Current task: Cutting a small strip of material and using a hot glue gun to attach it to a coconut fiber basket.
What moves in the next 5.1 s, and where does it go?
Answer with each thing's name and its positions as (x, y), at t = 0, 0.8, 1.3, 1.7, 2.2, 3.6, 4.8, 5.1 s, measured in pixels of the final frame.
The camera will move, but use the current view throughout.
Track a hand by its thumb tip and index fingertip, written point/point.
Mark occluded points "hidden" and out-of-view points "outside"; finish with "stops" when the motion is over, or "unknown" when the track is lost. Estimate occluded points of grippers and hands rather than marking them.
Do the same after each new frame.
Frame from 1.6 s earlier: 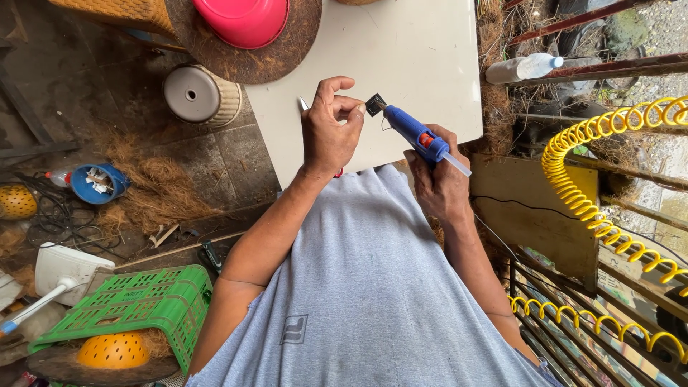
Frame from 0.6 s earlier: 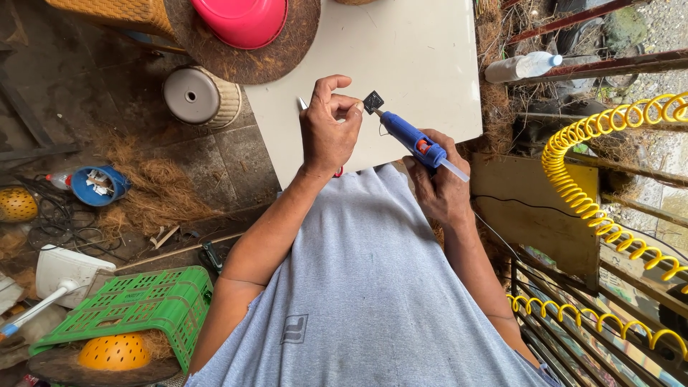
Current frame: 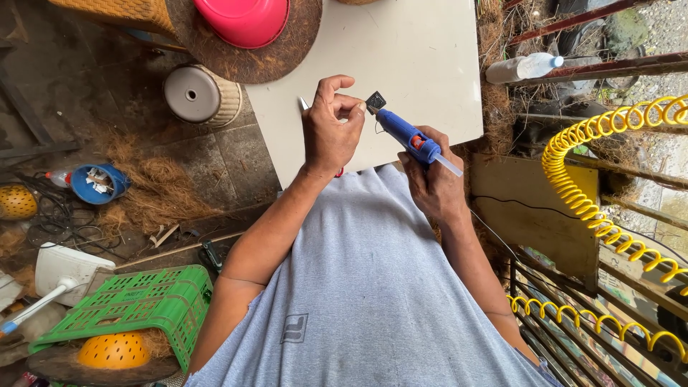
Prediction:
right hand: (403, 157)/(416, 133) (410, 154)/(424, 131) (412, 151)/(427, 129) (414, 149)/(429, 125) (412, 150)/(426, 127) stops

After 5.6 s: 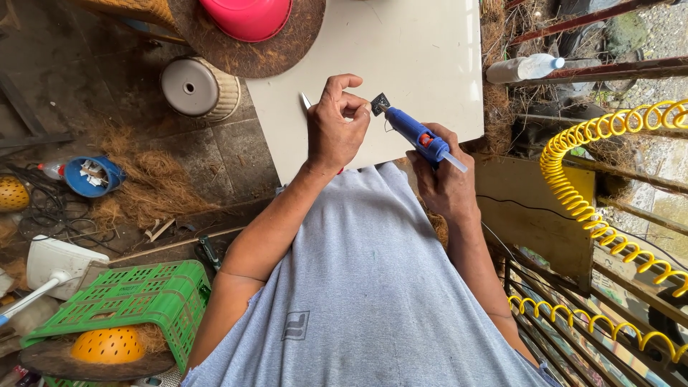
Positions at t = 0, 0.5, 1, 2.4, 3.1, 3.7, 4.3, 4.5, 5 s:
small black square of material: (380, 104) (376, 103) (378, 104) (366, 109) (402, 105) (417, 116) (418, 120) (421, 118) (487, 98)
blue hot glue gun: (417, 133) (419, 136) (420, 135) (440, 92) (447, 92) stops
left hand: (361, 107)/(357, 84) (358, 108)/(352, 84) (362, 108)/(354, 84) (354, 111)/(339, 87) (389, 103)/(380, 80) (403, 116)/(397, 93) (404, 119)/(400, 98) (408, 113)/(402, 93) (366, 16)/outside
right hand: (413, 154)/(426, 129) (414, 158)/(428, 131) (415, 157)/(429, 132) (433, 110)/(446, 93) (483, 129)/(486, 125) (436, 112)/(431, 114) (436, 113)/(433, 117) (440, 110)/(439, 113) (507, 96)/(508, 95)

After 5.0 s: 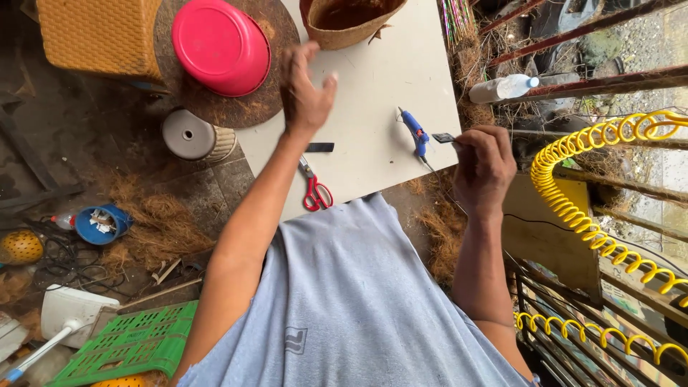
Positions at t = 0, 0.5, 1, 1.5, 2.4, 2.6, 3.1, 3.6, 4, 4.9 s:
small black square of material: (443, 138) (471, 126) (398, 118) (320, 157) (320, 153) (320, 152) (319, 150) (320, 150) (320, 150) (325, 154)
coconut fiber basket with handle: (348, 20) (357, 9) (350, 67) (304, 180) (306, 182) (306, 182) (306, 181) (306, 180) (306, 181) (311, 183)
left hand: (329, 71)/(314, 47) outside (306, 55)/(332, 33) (282, 162)/(318, 140) (279, 163)/(325, 144) (280, 163)/(325, 145) (281, 163)/(325, 145) (281, 163)/(326, 145) (280, 163)/(327, 146) (289, 163)/(322, 145)
right hand: (461, 134)/(461, 134) (485, 126)/(488, 127) (411, 112)/(417, 112) (331, 148)/(332, 151) (331, 147)/(331, 147) (330, 145)/(330, 146) (329, 146)/(330, 144) (329, 143)/(330, 143) (326, 148)/(329, 143) (323, 163)/(328, 152)

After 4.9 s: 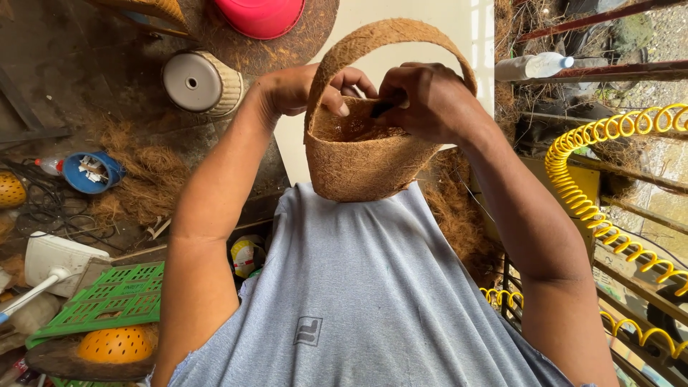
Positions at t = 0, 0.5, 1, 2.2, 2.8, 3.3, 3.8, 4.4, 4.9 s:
small black square of material: (381, 109) (390, 114) (396, 117) (399, 104) (437, 118) (440, 122) hidden hidden hidden
coconut fiber basket with handle: (372, 138) (388, 144) (393, 145) (400, 134) (426, 142) (430, 145) (440, 162) (442, 170) (461, 179)
left hand: (340, 114)/(374, 99) (349, 132)/(384, 118) (356, 132)/(396, 121) (332, 151)/(350, 104) (365, 173)/(394, 74) (371, 178)/(409, 77) (376, 199)/(416, 108) (371, 202)/(417, 114) (382, 202)/(440, 123)
right hand: (378, 119)/(384, 107) (385, 125)/(388, 121) (392, 130)/(399, 122) (644, 122)/(639, 120) (435, 132)/(442, 124) (431, 141)/(443, 127) (426, 149)/(424, 143) (432, 144)/(440, 124) (520, 151)/(548, 135)

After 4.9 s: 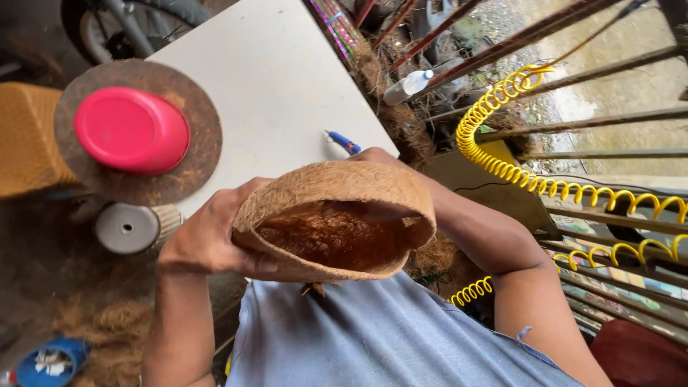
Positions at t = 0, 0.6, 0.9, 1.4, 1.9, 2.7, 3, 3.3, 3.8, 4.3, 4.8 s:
small black square of material: hidden hidden hidden hidden (338, 202) hidden hidden hidden (333, 200) (310, 189) (280, 171)
coconut fiber basket with handle: (331, 228) (330, 224) (333, 223) (331, 225) (338, 228) (342, 226) (343, 224) (345, 225) (336, 222) (316, 210) (304, 182)
left hand: (280, 276)/(295, 193) (283, 278)/(294, 182) (284, 281)/(294, 180) (276, 280)/(286, 180) (279, 287)/(287, 196) (285, 282)/(294, 194) (287, 282)/(296, 195) (292, 282)/(298, 195) (286, 272)/(290, 192) (274, 263)/(265, 183) (286, 224)/(257, 169)
right hand: (357, 189)/(378, 165) (376, 143)/(384, 132) (376, 150)/(381, 139) (374, 166)/(374, 156) (362, 195)/(357, 188) (335, 202)/(321, 200) (335, 204)/(319, 204) (330, 212)/(328, 191) (337, 185)/(328, 164) (407, 145)/(411, 141) (329, 186)/(360, 200)

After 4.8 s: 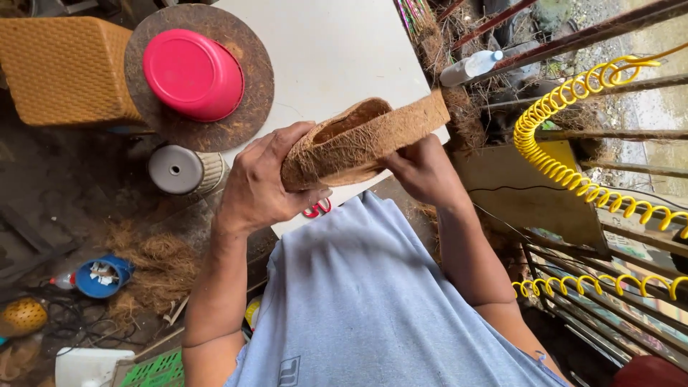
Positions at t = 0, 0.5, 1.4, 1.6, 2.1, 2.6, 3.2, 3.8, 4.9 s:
small black square of material: (331, 128) (308, 110) (380, 144) (389, 149) (397, 146) (393, 155) (390, 154) (399, 155) (387, 151)
coconut fiber basket with handle: (353, 145) (318, 129) (385, 166) (389, 170) (397, 173) (395, 178) (393, 177) (400, 180) (389, 169)
left hand: (329, 184)/(310, 122) (296, 169)/(271, 120) (334, 207)/(338, 140) (336, 209)/(340, 131) (344, 213)/(352, 138) (342, 215)/(350, 141) (339, 215)/(348, 140) (346, 215)/(354, 141) (339, 205)/(346, 134)
right hand: (376, 154)/(406, 173) (664, 236)/(654, 235) (382, 159)/(373, 137) (387, 175)/(375, 147) (391, 173)/(382, 158) (386, 167)/(373, 139) (385, 180)/(379, 162) (391, 175)/(377, 163) (382, 168)/(383, 148)

